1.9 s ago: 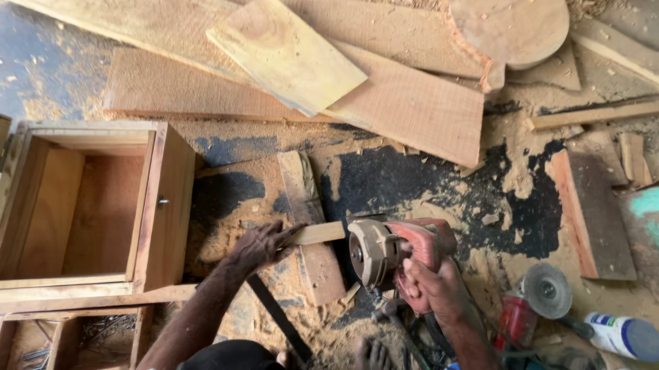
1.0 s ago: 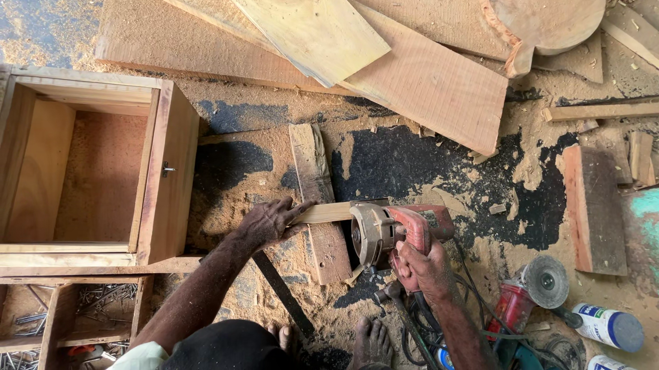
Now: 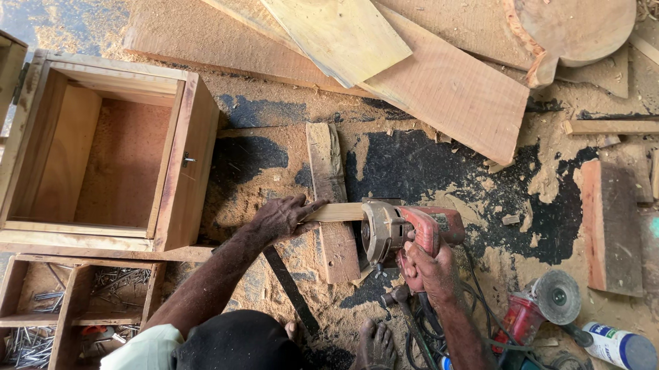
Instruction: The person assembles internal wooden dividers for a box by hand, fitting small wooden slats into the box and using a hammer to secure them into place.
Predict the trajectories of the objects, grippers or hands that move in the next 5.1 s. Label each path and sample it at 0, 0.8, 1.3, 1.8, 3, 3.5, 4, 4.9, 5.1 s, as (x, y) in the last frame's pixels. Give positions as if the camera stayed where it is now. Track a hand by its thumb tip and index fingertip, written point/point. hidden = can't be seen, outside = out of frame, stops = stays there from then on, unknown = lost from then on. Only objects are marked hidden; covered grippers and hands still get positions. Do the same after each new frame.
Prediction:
red circular saw: (410, 234) (409, 228) (407, 227) (431, 226) (651, 225) (645, 196) hidden hidden hidden
short wooden slat: (325, 213) (327, 216) (326, 217) (327, 216) hidden (258, 246) (289, 261) (352, 231) (352, 227)
rectangular wooden frame: (99, 150) (99, 150) (99, 150) (99, 150) (99, 150) (99, 150) (99, 150) (99, 150) (77, 137)
right hand: (410, 245)/(410, 237) (408, 239)/(407, 229) (407, 236)/(406, 228) (441, 236)/(441, 224) outside outside unknown

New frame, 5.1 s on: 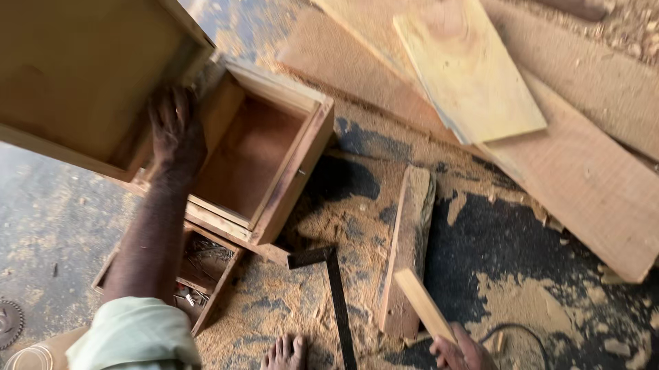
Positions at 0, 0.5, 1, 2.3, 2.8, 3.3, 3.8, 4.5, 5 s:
short wooden slat: (428, 313) (406, 312) (410, 312) (302, 340) (296, 332) (284, 346) (285, 347) (279, 351) (278, 343)
rectangular wooden frame: (247, 146) (262, 148) (264, 152) (240, 353) (264, 342) (269, 336) (271, 342) (272, 340) (269, 348)
left hand: (194, 129)/(187, 89) (215, 127)/(210, 86) (209, 110)/(204, 85) outside/(220, 348) outside/(255, 345) (257, 357)/(263, 346) outside/(259, 365) (261, 368)/(263, 356) outside
right hand: (442, 336)/(438, 337) (423, 333)/(419, 329) (420, 346)/(417, 327) (291, 355)/(293, 332) (282, 344)/(280, 329) (283, 350)/(281, 336) (281, 359)/(288, 349) (279, 355)/(282, 344) (280, 350)/(283, 338)

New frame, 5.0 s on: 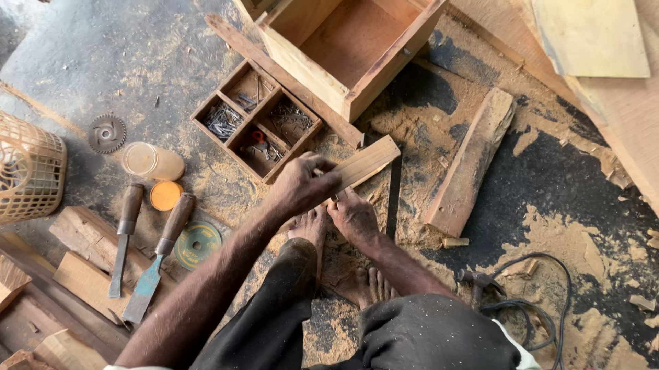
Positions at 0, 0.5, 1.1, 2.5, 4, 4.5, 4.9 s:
short wooden slat: (334, 197) (330, 199) (318, 179) (403, 215) (470, 236) (475, 157) (374, 9)
rectangular wooden frame: (332, 188) (323, 191) (305, 170) (327, 181) (364, 27) (353, 10) (344, 15)
left hand: (339, 180)/(335, 176) (336, 200)/(325, 161) (303, 154)/(297, 135) (315, 176)/(318, 139) outside (329, 14)/outside (329, 33)/(327, 41)
right hand: (334, 204)/(338, 195) (333, 211)/(338, 201) (340, 213)/(344, 191) (392, 220)/(388, 214) (454, 238)/(455, 225) (467, 146)/(469, 149) (365, 14)/(381, 17)

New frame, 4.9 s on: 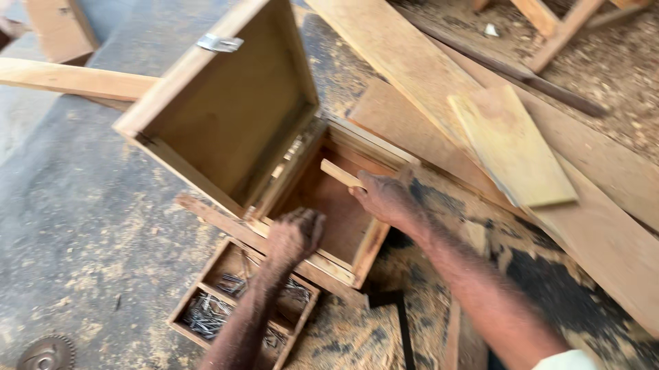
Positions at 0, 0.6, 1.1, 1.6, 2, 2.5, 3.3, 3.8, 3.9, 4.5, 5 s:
short wooden slat: (357, 183) (342, 181) (335, 182) (334, 183) (337, 187) (340, 187) (336, 188) stops
left hand: (321, 217)/(317, 219) (323, 212)/(317, 210) (312, 167)/(311, 172) (309, 162)/(312, 162) (311, 165)/(310, 167) (313, 165)/(310, 173) (309, 166)/(304, 174) (312, 164)/(307, 176) (310, 166)/(315, 172) (307, 165)/(302, 174) (307, 165)/(313, 169)
right hand: (351, 191)/(364, 186) (333, 182)/(344, 181) (334, 178)/(334, 180) (366, 208)/(368, 209) (368, 203)/(369, 199) (370, 202)/(376, 209) (370, 214)/(378, 213) (371, 216)/(380, 214) (369, 216)/(377, 212) (371, 213)/(376, 205) (369, 211)/(378, 212)

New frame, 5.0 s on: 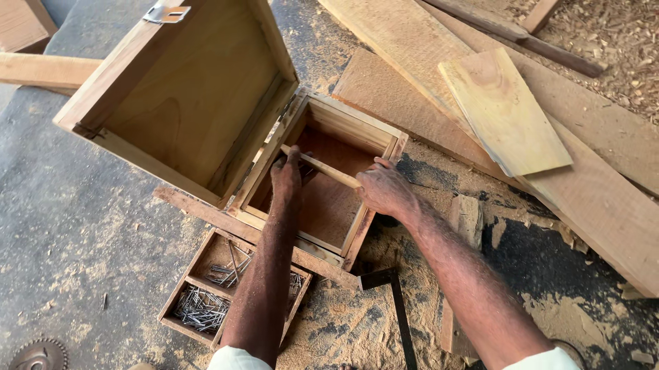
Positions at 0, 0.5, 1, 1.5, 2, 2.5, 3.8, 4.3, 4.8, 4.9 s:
left hand: (292, 148)/(298, 152) (292, 147)/(297, 152) (290, 144)/(297, 152) (292, 145)/(296, 152) (291, 145)/(295, 150) (291, 144)/(296, 150) (272, 196)/(272, 181) (319, 218)/(300, 226) (333, 248)/(307, 243) (328, 259)/(307, 243)
right hand: (358, 191)/(368, 192) (357, 192)/(364, 190) (392, 161)/(382, 158) (366, 192)/(369, 189) (362, 190)/(369, 189) (360, 188)/(368, 187) (329, 181)/(337, 172) (328, 182)/(340, 165) (348, 193)/(372, 182) (349, 195)/(371, 178)

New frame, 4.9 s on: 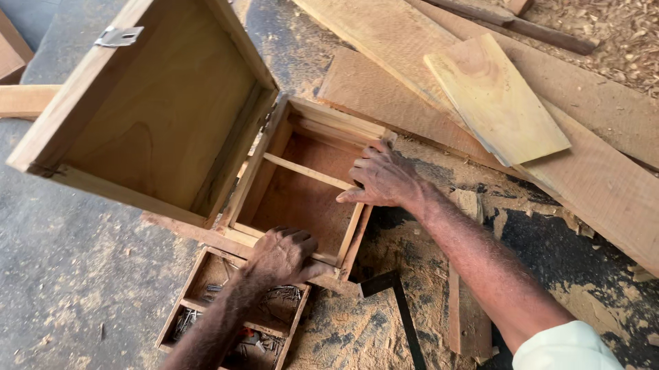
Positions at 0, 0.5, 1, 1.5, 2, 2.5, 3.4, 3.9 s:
short wooden slat: (309, 173) (314, 170) (353, 190) (440, 354) outside outside outside outside
rectangular wooden frame: (308, 182) (308, 179) (344, 207) (443, 359) outside outside outside outside
black try square: (407, 323) (407, 323) (407, 323) (407, 323) (407, 323) (407, 323) (438, 312) (455, 306)
left hand: (325, 271)/(304, 255) (330, 266)/(304, 256) (340, 284)/(324, 253) (356, 315)/(330, 290) outside outside outside outside
right hand: (342, 204)/(365, 185) (346, 204)/(369, 184) (394, 229)/(410, 207) outside/(496, 358) outside outside (422, 339)/(426, 299) (455, 336)/(454, 308)

